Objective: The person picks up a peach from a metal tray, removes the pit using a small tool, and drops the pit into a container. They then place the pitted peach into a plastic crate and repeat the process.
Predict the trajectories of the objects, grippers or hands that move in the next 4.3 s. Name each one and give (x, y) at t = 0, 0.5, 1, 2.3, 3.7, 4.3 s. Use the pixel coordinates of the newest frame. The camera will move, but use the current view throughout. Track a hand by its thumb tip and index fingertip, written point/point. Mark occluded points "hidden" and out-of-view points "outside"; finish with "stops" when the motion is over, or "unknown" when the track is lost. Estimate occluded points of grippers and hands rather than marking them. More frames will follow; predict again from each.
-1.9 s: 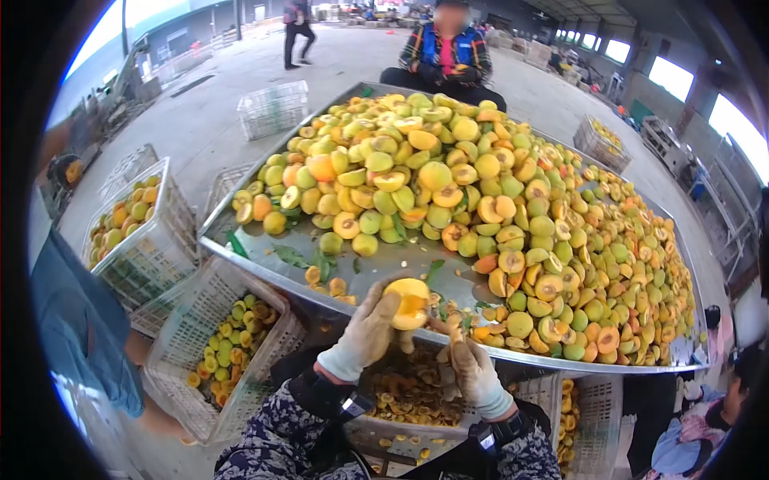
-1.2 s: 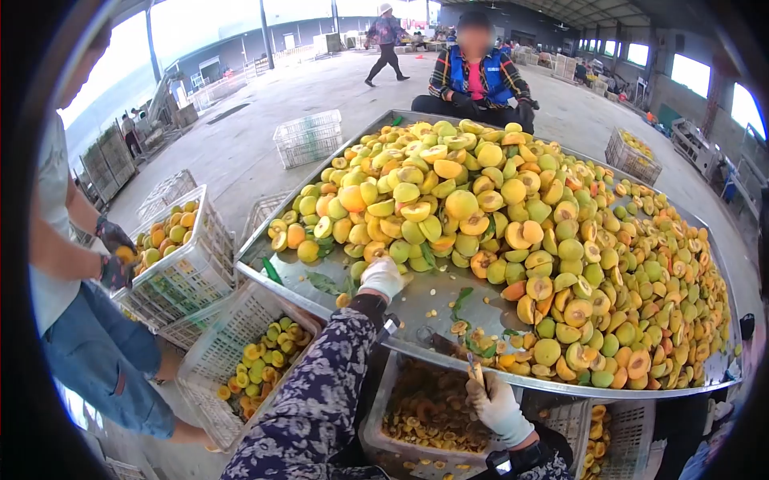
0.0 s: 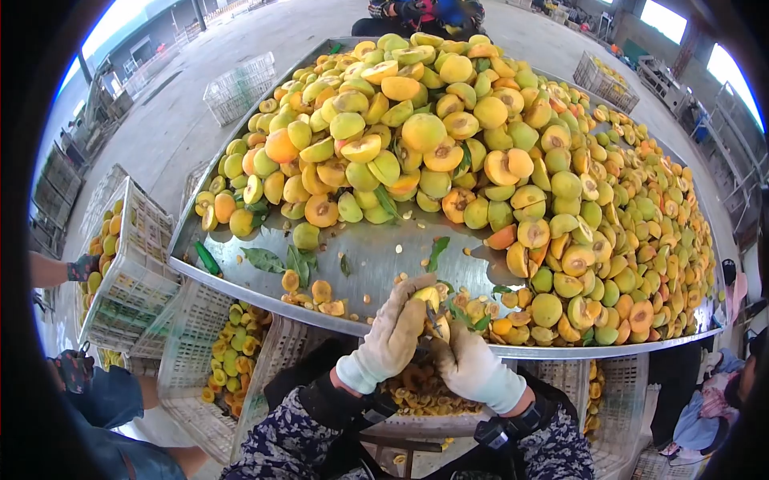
small pitting tool with wooden handle: (440, 325) (453, 317) (440, 333) (462, 348) (450, 341) (447, 346)
yellow-green peach half: (306, 236) (306, 236) (306, 236) (375, 282) (437, 317) (437, 320)
left hand: (417, 310)/(424, 282) (427, 315)/(428, 280) (425, 317)/(437, 285) (362, 269)/(377, 260) (436, 331)/(442, 317) (428, 327)/(440, 297)
right hand: (435, 344)/(438, 327) (450, 333)/(435, 340) (455, 336)/(436, 367) (465, 370)/(448, 351) (445, 355)/(437, 349) (440, 362)/(440, 354)

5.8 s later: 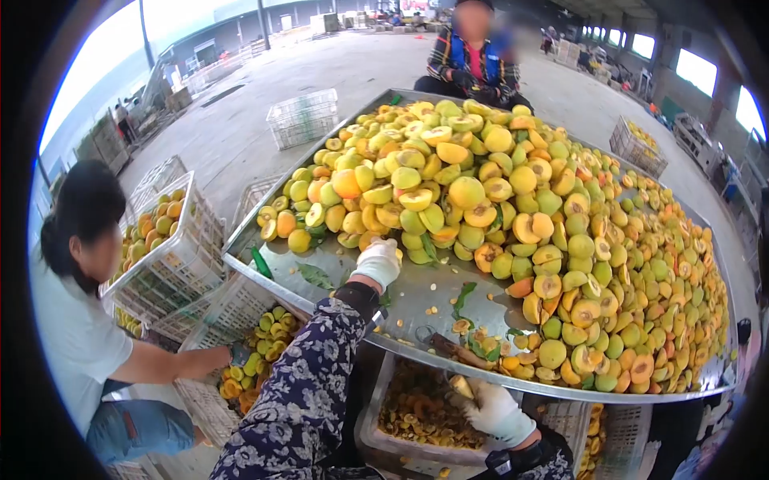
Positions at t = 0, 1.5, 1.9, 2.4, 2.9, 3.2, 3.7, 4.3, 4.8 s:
small pitting tool with wooden handle: (460, 385) (465, 367) (473, 359) (468, 364) (474, 364) (480, 367) (485, 360) (475, 434) (472, 403)
yellow peach half: (394, 254) (457, 349) (465, 341) (460, 344) (470, 342) (472, 346) (475, 343) (425, 385) hidden
left hand: (396, 260)/(391, 247) (453, 355)/(468, 331) (464, 350)/(465, 318) (454, 349)/(468, 325) (461, 346)/(472, 321) (468, 353)/(480, 331) (473, 346)/(484, 325) (403, 379)/(437, 358) (245, 325)/(241, 307)
right hand: (455, 398)/(461, 383) (463, 380)/(471, 368) (468, 372)/(471, 356) (461, 377)/(461, 357) (468, 378)/(469, 361) (471, 382)/(463, 379) (499, 363)/(474, 388) (478, 446)/(455, 453) (468, 423)/(479, 417)

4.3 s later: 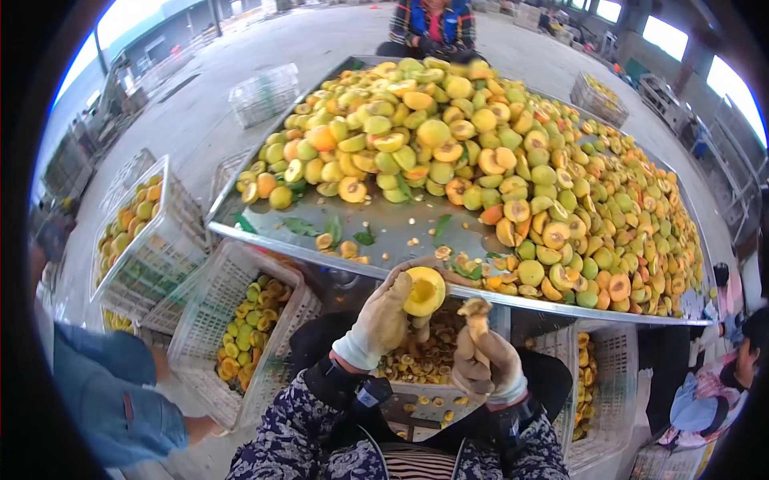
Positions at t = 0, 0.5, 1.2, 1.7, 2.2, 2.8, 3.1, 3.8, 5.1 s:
small pitting tool with wooden handle: (477, 326) (466, 317) (480, 306) (497, 290) (508, 300) (500, 304) (499, 269) (511, 252) (455, 281)
large yellow peach half: hidden hidden hidden hidden hidden hidden (477, 295) (480, 260) (443, 272)
left hand: (404, 275)/(429, 261) (243, 274)/(236, 258) (421, 175)/(406, 159) (439, 160)/(431, 137) (429, 227)/(409, 199) (419, 222)/(403, 196) (467, 305)/(468, 265) (479, 280)/(468, 247) (434, 256)/(444, 254)
right hand: (482, 337)/(463, 350) (465, 337)/(475, 332) (475, 316)/(476, 301) (491, 298)/(492, 289) (503, 308)/(503, 296) (493, 313)/(494, 307) (492, 281)/(487, 274) (501, 251)/(492, 256) (454, 297)/(461, 289)

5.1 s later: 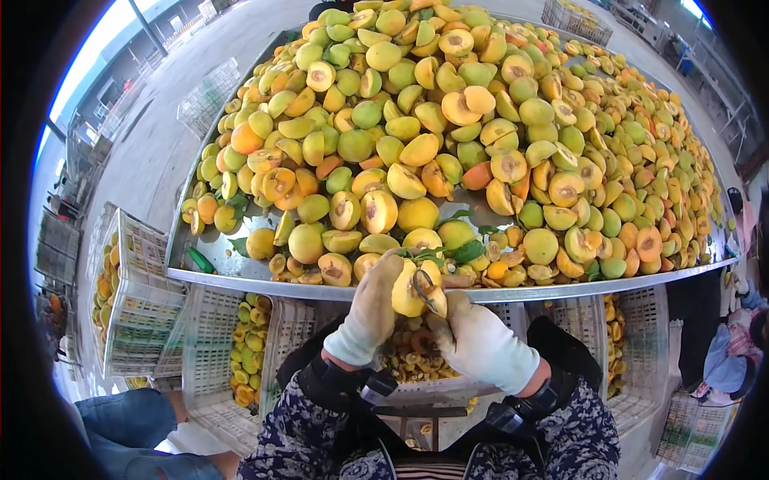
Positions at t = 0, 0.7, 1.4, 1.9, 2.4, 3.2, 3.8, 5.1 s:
small pitting tool with wooden handle: (434, 298) (512, 256) (440, 302) (436, 302) (435, 309) (432, 308) (441, 347) (452, 287)
large yellow peach half: (415, 288) (423, 280) (418, 287) (419, 286) (417, 294) (418, 278) (287, 313) hidden
yellow-orange peach half: (335, 269) (335, 269) (335, 269) (335, 269) (335, 269) (335, 269) (335, 269) (422, 258)
left hand: (396, 271)/(414, 259) (405, 265)/(421, 242) (395, 272)/(418, 253) (407, 284)/(415, 260) (423, 281)/(432, 259) (412, 288)/(421, 254) (272, 312)/(265, 283) (425, 281)/(428, 243)
right hand: (435, 323)/(445, 306) (490, 262)/(500, 260) (437, 325)/(445, 306) (431, 324)/(441, 312) (429, 327)/(440, 315) (423, 329)/(431, 314) (457, 359)/(454, 347) (448, 308)/(441, 300)

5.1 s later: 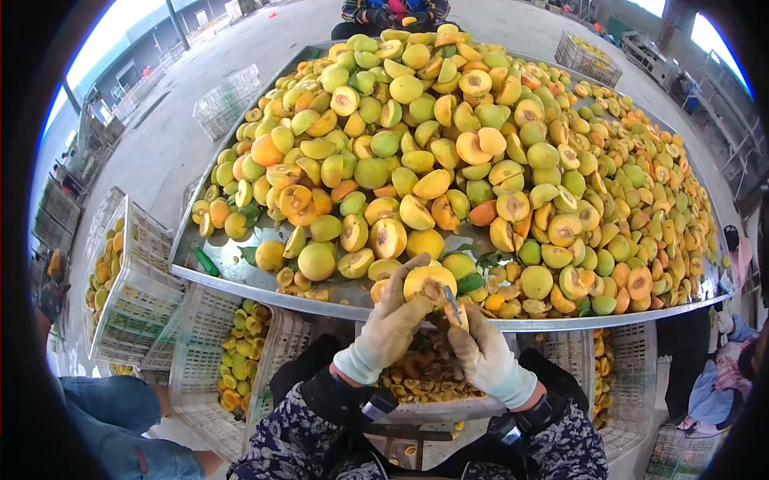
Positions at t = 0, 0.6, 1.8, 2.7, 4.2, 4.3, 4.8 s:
small pitting tool with wooden handle: (455, 313) (441, 316) (443, 319) (450, 332) (436, 334) (435, 334) (464, 378)
yellow-orange peach half: (429, 286) (426, 297) (431, 294) (438, 305) (439, 305) (440, 307) (244, 331)
left hand: (430, 307)/(438, 273) (418, 311)/(421, 298) (423, 319)/(434, 287) (429, 317)/(436, 281) (424, 313)/(434, 278) (419, 308)/(435, 279) (242, 336)/(236, 312)
right hand: (451, 331)/(444, 325) (436, 338)/(445, 314) (439, 339)/(445, 324) (445, 349)/(439, 349) (446, 340)/(431, 365) (445, 339)/(429, 368) (468, 390)/(471, 377)

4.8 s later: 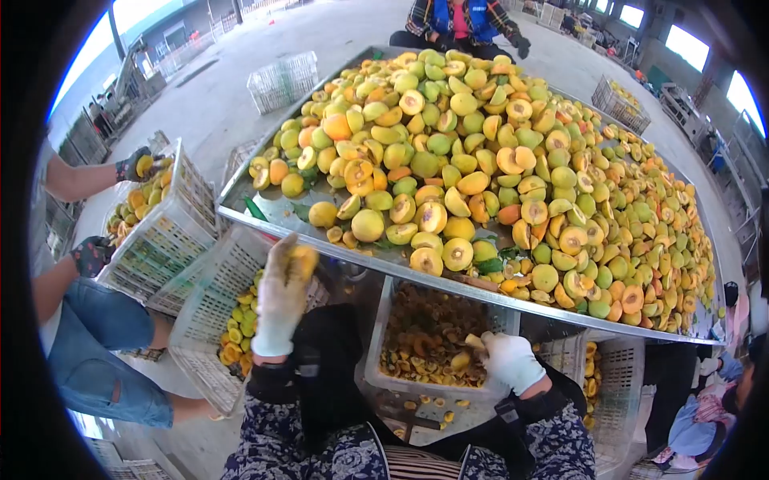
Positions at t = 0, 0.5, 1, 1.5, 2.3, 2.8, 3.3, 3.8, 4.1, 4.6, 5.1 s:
small pitting tool with wooden handle: (476, 343) (494, 311) (498, 274) (475, 273) (474, 273) (468, 284) (469, 286) (478, 280) (477, 330) (503, 318) (512, 293)
yellow peach half: (425, 262) (443, 261) (470, 253) (456, 250) (462, 259) (460, 266) (463, 265) (470, 265) (410, 265) hidden hidden
pale yellow-green peach half: (458, 254) (458, 254) (458, 254) (458, 254) (458, 254) (458, 254) (458, 254) (458, 254) (458, 254) (486, 250) (463, 258)
left hand: (306, 258)/(304, 239) (450, 265)/(436, 244) (469, 251)/(471, 230) (460, 252)/(457, 228) (463, 268)/(457, 237) (463, 272)/(467, 244) (457, 276)/(467, 257) (468, 270)/(477, 246) (405, 261)/(409, 237) (463, 257)/(484, 242) (465, 235)/(483, 237)
right hand: (478, 355)/(481, 344) (486, 321)/(492, 313) (495, 282)/(482, 285) (476, 278)/(466, 285) (470, 288)/(474, 279) (464, 298)/(471, 294) (464, 297)/(467, 295) (481, 286)/(470, 308) (483, 335)/(481, 341) (502, 330)/(511, 325) (508, 300)/(500, 303)

